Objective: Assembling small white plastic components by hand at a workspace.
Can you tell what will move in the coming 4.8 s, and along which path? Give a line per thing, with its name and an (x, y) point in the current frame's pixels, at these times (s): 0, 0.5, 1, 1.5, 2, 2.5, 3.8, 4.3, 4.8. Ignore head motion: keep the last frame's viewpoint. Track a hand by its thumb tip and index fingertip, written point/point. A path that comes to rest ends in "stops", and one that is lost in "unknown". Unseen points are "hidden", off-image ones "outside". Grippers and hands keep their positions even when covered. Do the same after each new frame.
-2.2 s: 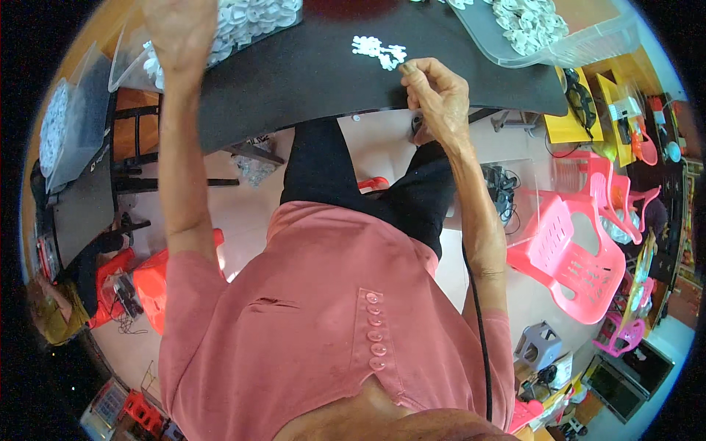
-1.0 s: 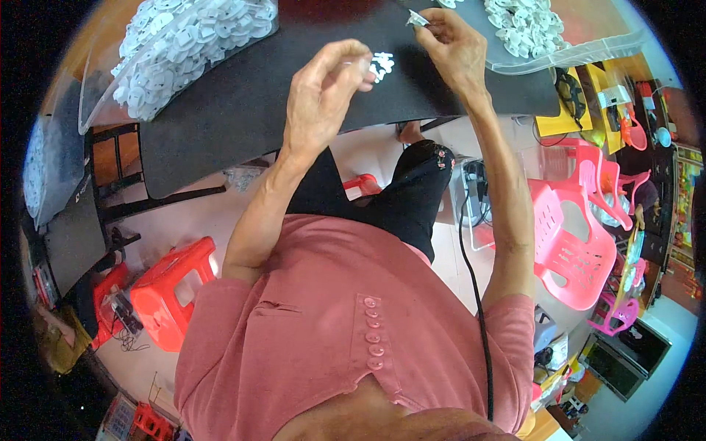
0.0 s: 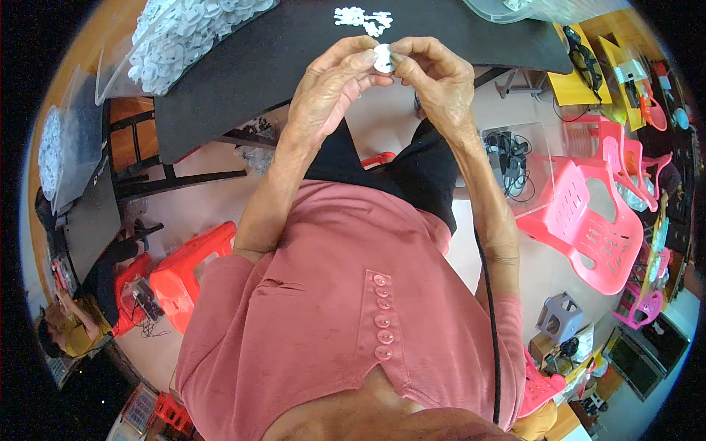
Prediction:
white plastic slotted disc: (383, 58) (361, 52) (359, 50) (359, 51) (362, 52) (362, 51) (368, 49) stops
small white plastic pin: hidden hidden (409, 19) (403, 26) (406, 36) (405, 51) hidden hidden hidden
left hand: (362, 55)/(377, 46) (337, 51)/(346, 40) (334, 49)/(345, 39) (335, 49)/(346, 41) (339, 48)/(348, 40) (339, 47)/(348, 39) (349, 49)/(356, 39) stops
right hand: (393, 62)/(390, 51) (405, 24)/(396, 13) (425, 26)/(417, 15) (435, 30)/(423, 28) (402, 77)/(404, 41) (409, 79)/(406, 57) (378, 44)/(377, 42) stops

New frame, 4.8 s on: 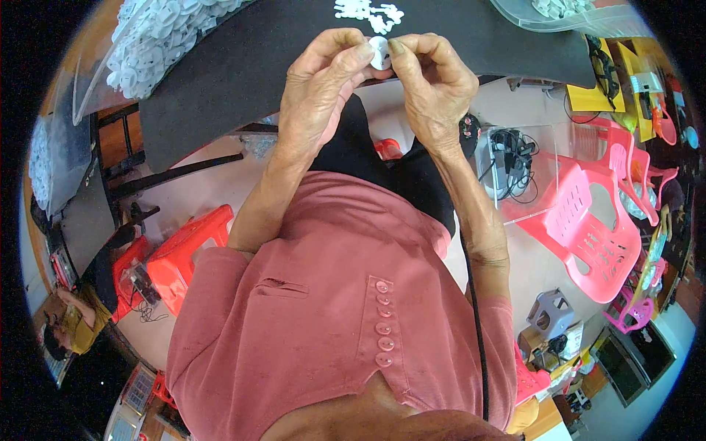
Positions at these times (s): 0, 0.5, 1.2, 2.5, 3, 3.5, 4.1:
white plastic slotted disc: (379, 53) (379, 54) (381, 53) (383, 56) (384, 52) outside hidden
left hand: (358, 52)/(364, 41) (360, 53)/(367, 41) (370, 55)/(373, 40) (363, 53)/(373, 44) (370, 50)/(376, 40) outside (341, 62)/(335, 45)
right hand: (390, 47)/(393, 46) (382, 52)/(383, 51) (386, 49)/(385, 48) (400, 44)/(395, 44) (388, 47)/(392, 50) (404, 38)/(403, 54) outside

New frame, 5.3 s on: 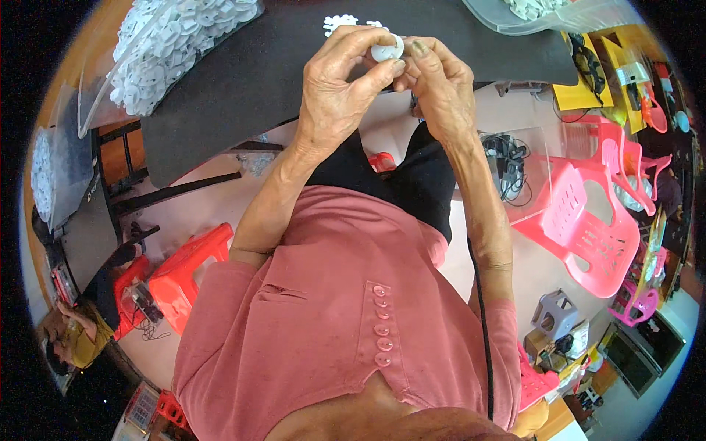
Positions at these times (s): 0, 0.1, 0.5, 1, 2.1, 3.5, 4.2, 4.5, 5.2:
white plastic slotted disc: (387, 49) (392, 56) (394, 60) (384, 74) (355, 60) (357, 61) (366, 65) (372, 68) (362, 62)
small white plastic pin: hidden hidden hidden hidden (402, 55) (375, 57) (377, 64) hidden hidden
left hand: (396, 68)/(389, 36) (398, 73)/(395, 38) (381, 67)/(385, 51) (360, 69)/(377, 61) (337, 63)/(352, 48) (348, 70)/(354, 47) (364, 77)/(362, 55) (372, 85)/(366, 58) (349, 66)/(355, 51)
right hand: (408, 49)/(396, 49) (411, 50)/(395, 51) (404, 54)/(392, 48) (388, 62)/(381, 52) (410, 57)/(412, 40) (385, 62)/(387, 59) (381, 72)/(386, 69) (385, 75)/(390, 71) (373, 66)/(376, 67)

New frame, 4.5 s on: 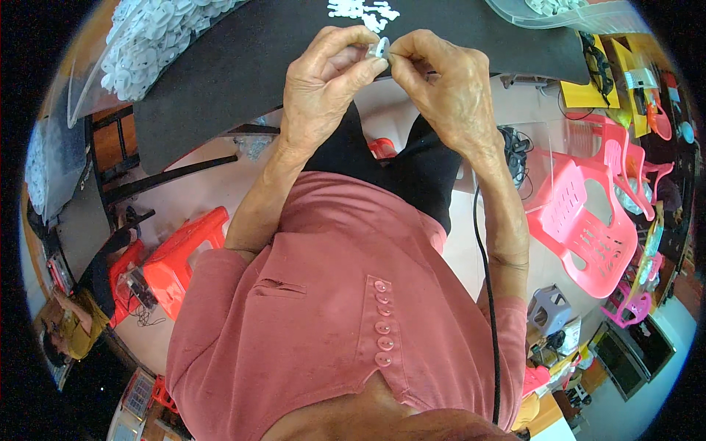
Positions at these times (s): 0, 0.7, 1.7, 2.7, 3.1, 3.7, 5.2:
white plastic slotted disc: (381, 50) (371, 43) (372, 44) outside hidden hidden hidden
left hand: (379, 68)/(373, 40) (355, 47)/(362, 32) (359, 49)/(365, 31) (309, 2)/outside unknown
right hand: (393, 59)/(399, 54) (381, 48)/(383, 50) (380, 48)/(380, 49) (396, 39)/(395, 43) (402, 30)/(399, 34) (429, 22)/(424, 12) (433, 28)/(432, 23)

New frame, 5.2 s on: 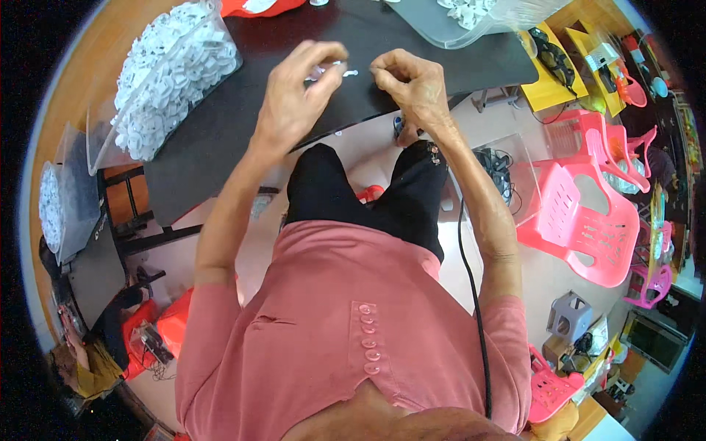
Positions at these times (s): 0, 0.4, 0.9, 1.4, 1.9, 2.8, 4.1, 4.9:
white plastic slotted disc: hidden outside (370, 14) (331, 62) (337, 77) (351, 97) (338, 79) (342, 84)
small white plastic pin: hidden hidden (389, 51) (376, 55) (359, 77) (363, 88) hidden (349, 75)
left hand: (339, 71)/(339, 56) outside outside/(384, 3) (314, 58)/(329, 53) (331, 81)/(339, 65) (354, 107)/(357, 87) (315, 79)/(329, 66) (333, 86)/(334, 76)
right hand: (376, 74)/(376, 69) (374, 68)/(372, 64) (388, 58)/(383, 51) (377, 62)/(370, 57) (360, 83)/(358, 80) (366, 95)/(368, 94) (353, 79)/(350, 69) (352, 79)/(349, 73)

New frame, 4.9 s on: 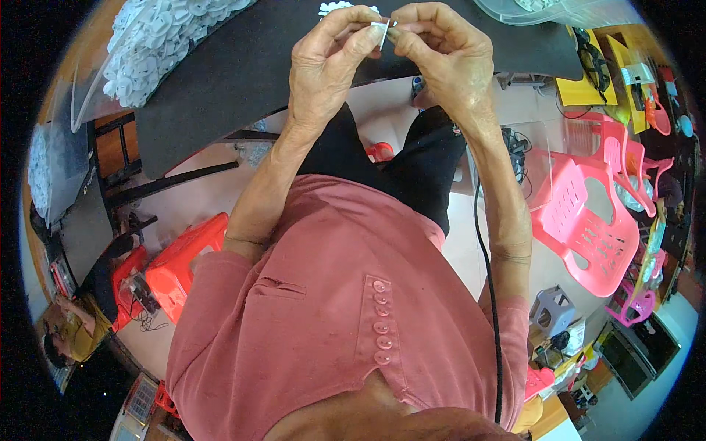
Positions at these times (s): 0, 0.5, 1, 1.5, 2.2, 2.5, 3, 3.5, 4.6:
right hand: (396, 30)/(394, 22) (401, 31)/(397, 37) (401, 27)/(401, 33) (396, 32)/(394, 37) (398, 35)/(395, 40) (399, 35)/(394, 38) (399, 32)/(396, 36) (384, 52)/(392, 19) (410, 29)/(399, 35)

